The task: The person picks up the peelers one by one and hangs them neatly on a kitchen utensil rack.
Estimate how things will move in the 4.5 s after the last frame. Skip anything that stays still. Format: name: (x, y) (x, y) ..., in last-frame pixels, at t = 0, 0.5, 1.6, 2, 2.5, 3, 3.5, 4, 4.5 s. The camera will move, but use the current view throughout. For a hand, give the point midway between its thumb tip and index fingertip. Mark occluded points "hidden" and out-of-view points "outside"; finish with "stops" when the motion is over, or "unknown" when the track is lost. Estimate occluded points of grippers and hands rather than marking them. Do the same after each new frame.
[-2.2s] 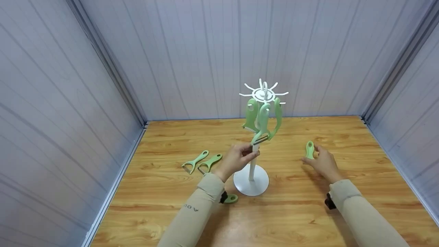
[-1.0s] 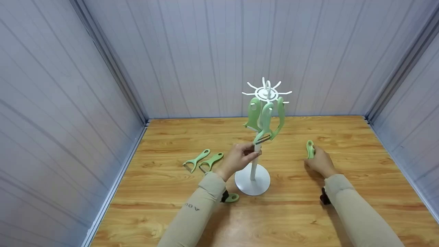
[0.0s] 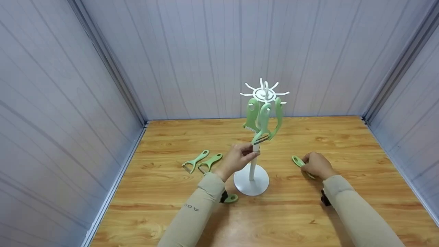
green wide-handled peeler: (303, 165) (301, 162) (302, 144) (302, 139) (301, 130) (301, 121) (303, 108) (297, 102) (285, 105)
right hand: (299, 165) (297, 163) (297, 141) (295, 134) (294, 125) (295, 116) (298, 103) (292, 96) (284, 100)

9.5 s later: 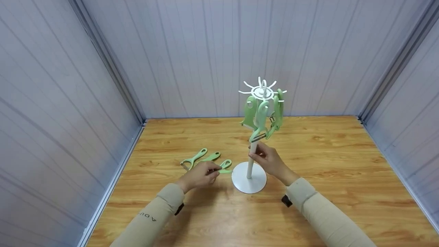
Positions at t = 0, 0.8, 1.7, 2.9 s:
green wide-handled peeler: (219, 172) (212, 143) (218, 124) (233, 103)
left hand: (219, 170) (213, 141) (219, 123) (234, 102)

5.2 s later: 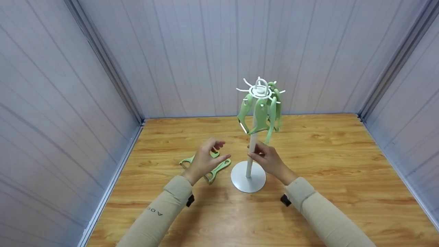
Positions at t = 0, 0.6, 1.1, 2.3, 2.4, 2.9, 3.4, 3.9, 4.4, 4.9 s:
pale green slim peeler: (217, 169) (217, 169) (222, 166) (222, 168) (222, 168) (224, 163) (226, 150) (223, 147) (223, 143) (221, 135)
left hand: (226, 149) (224, 161) (223, 164) (223, 170) (223, 169) (225, 163) (226, 150) (223, 144) (225, 139) (224, 130)

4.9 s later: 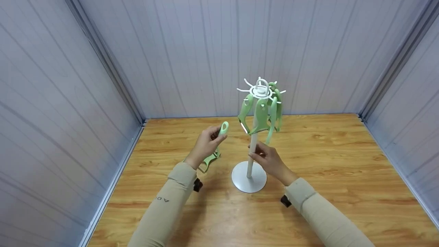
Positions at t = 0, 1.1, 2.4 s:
pale green slim peeler: (222, 135) (220, 111) (238, 99)
left hand: (225, 130) (223, 101) (238, 91)

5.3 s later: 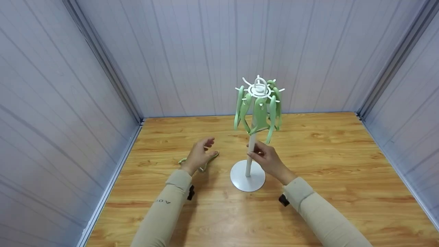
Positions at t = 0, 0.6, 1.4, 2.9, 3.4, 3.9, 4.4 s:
green Y-shaped peeler: (211, 158) (211, 158) (210, 157) (212, 137) (214, 123) (216, 112) (218, 100)
left hand: (215, 144) (211, 152) (208, 156) (211, 136) (212, 123) (215, 113) (216, 100)

